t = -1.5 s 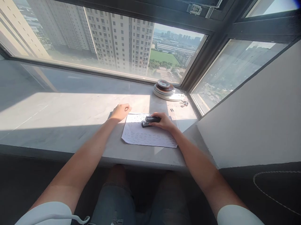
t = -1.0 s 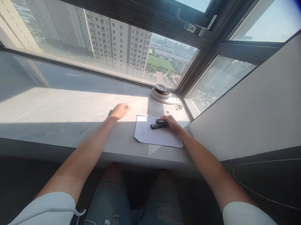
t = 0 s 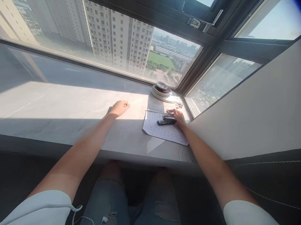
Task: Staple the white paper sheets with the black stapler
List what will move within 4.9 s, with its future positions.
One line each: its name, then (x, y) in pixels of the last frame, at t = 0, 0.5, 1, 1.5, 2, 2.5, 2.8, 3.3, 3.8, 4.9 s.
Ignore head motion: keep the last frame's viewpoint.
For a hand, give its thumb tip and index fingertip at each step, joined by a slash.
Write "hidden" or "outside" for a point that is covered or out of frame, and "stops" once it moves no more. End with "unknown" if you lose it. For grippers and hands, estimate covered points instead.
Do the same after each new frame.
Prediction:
black stapler: (167, 121) (152, 121) (140, 119) (139, 120) (144, 112) (163, 110) (161, 115) (160, 120) hidden (168, 117)
white handwritten paper sheets: (164, 128) (150, 129) (139, 129) (139, 128) (135, 128) (137, 123) stops
left hand: (129, 106)/(127, 109) (129, 104)/(126, 108) (130, 104)/(127, 108) (130, 106)/(127, 110) (135, 111)/(135, 110) (130, 108)/(130, 109) stops
right hand: (173, 108)/(169, 112) (155, 110)/(151, 116) (141, 116)/(138, 115) (137, 122)/(136, 118) (144, 112)/(142, 108) (162, 110)/(162, 107) (159, 107)/(165, 113) (155, 113)/(159, 117) (152, 114)/(156, 120) (152, 115)/(153, 120)

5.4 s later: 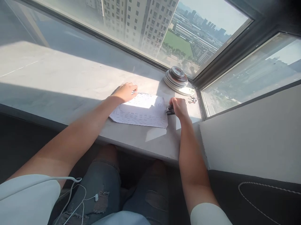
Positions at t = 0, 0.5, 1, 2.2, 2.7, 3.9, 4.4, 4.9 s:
black stapler: (170, 111) (177, 107) (185, 103) (163, 112) (169, 116) (167, 114) (167, 114) (174, 112)
white handwritten paper sheets: (141, 111) (143, 110) (141, 112) (154, 116) stops
left hand: (136, 93)/(137, 94) (137, 94)/(137, 95) (137, 95)/(137, 95) (122, 78)/(123, 81) (104, 95)/(106, 89) stops

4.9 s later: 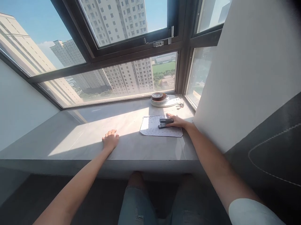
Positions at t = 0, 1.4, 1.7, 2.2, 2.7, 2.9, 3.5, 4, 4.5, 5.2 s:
black stapler: (166, 123) (152, 130) (153, 125) (154, 123) (156, 125) (156, 124) (155, 124) (156, 116) (154, 117) (153, 129)
left hand: (117, 134)/(116, 131) (113, 133)/(117, 132) (120, 135)/(122, 131) (145, 120)/(147, 121) (146, 120)/(149, 122) (145, 119)/(148, 121) (143, 117)/(145, 118) (144, 111)/(148, 113) (148, 115)/(150, 115) (151, 118)/(152, 117)
right hand: (166, 127)/(165, 122) (153, 133)/(154, 131) (153, 128)/(156, 127) (154, 126)/(157, 126) (159, 114)/(158, 121) (159, 116)/(160, 122) (155, 124)/(155, 122) (157, 117)/(154, 115) (158, 118)/(152, 118) (153, 131)/(152, 127)

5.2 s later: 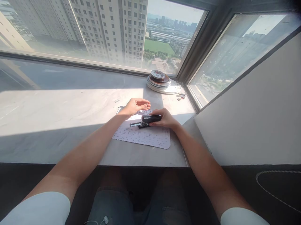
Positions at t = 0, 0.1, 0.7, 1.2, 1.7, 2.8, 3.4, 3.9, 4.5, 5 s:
black stapler: (150, 121) (150, 121) (150, 121) (150, 121) (150, 121) (152, 115) (154, 110) stops
small strip of staples: hidden hidden hidden (164, 100) (169, 105) stops
left hand: (149, 106)/(150, 103) (150, 108)/(152, 104) (152, 113)/(152, 108) (151, 108)/(150, 106) (147, 100)/(147, 104) (127, 95)/(128, 93) (142, 102)/(147, 101) (144, 107)/(149, 102) (144, 111)/(146, 110) (144, 112)/(146, 111)
right hand: (150, 125)/(148, 117) (150, 123)/(147, 118) (152, 111)/(149, 109) (166, 102)/(164, 101) (171, 102)/(170, 104) (153, 118)/(153, 113) (155, 113)/(157, 110) stops

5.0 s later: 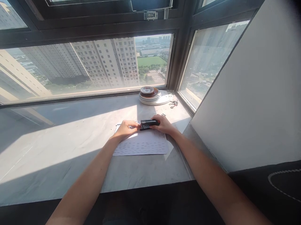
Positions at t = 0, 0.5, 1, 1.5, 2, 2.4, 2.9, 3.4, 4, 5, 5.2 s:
black stapler: (149, 124) (149, 124) (149, 124) (149, 126) (147, 129) (149, 133) (135, 136) stops
white handwritten paper sheets: (140, 140) (140, 140) (140, 140) (140, 140) (140, 140) (140, 140) (140, 140) (132, 145) (134, 138) (116, 152) (132, 147)
left hand: (139, 128)/(141, 127) (139, 128)/(140, 127) (138, 129)/(140, 127) (139, 132)/(139, 124) (140, 135)/(143, 129) (115, 112)/(115, 124) (110, 113)/(109, 123) (61, 124)/(76, 130) (40, 136)/(60, 133) (19, 147)/(44, 142) (31, 136)/(52, 135)
right hand: (150, 127)/(150, 123) (150, 127)/(150, 123) (150, 127)/(150, 123) (150, 129)/(150, 124) (147, 133)/(147, 127) (150, 138)/(151, 131) (167, 116)/(165, 116) (143, 121)/(138, 118) (149, 118)/(148, 112) (131, 124)/(126, 119) (146, 122)/(141, 118)

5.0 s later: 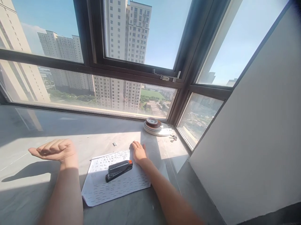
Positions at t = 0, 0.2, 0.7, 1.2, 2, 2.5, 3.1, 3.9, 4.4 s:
black stapler: (119, 171) (119, 171) (119, 171) (142, 164) (144, 163) stops
white handwritten paper sheets: (116, 178) (133, 175) (142, 170) stops
left hand: (32, 151)/(53, 150) (49, 142)/(63, 145) (131, 140)/(122, 147) (141, 153)/(130, 153) (141, 146)/(132, 151) stops
right hand: (135, 150)/(131, 144) (149, 151)/(144, 145) (156, 148)/(151, 143) (146, 168)/(147, 162) (148, 154)/(146, 160) (149, 155)/(145, 159) (149, 155)/(145, 158) (154, 161)/(147, 158) (154, 164)/(146, 159)

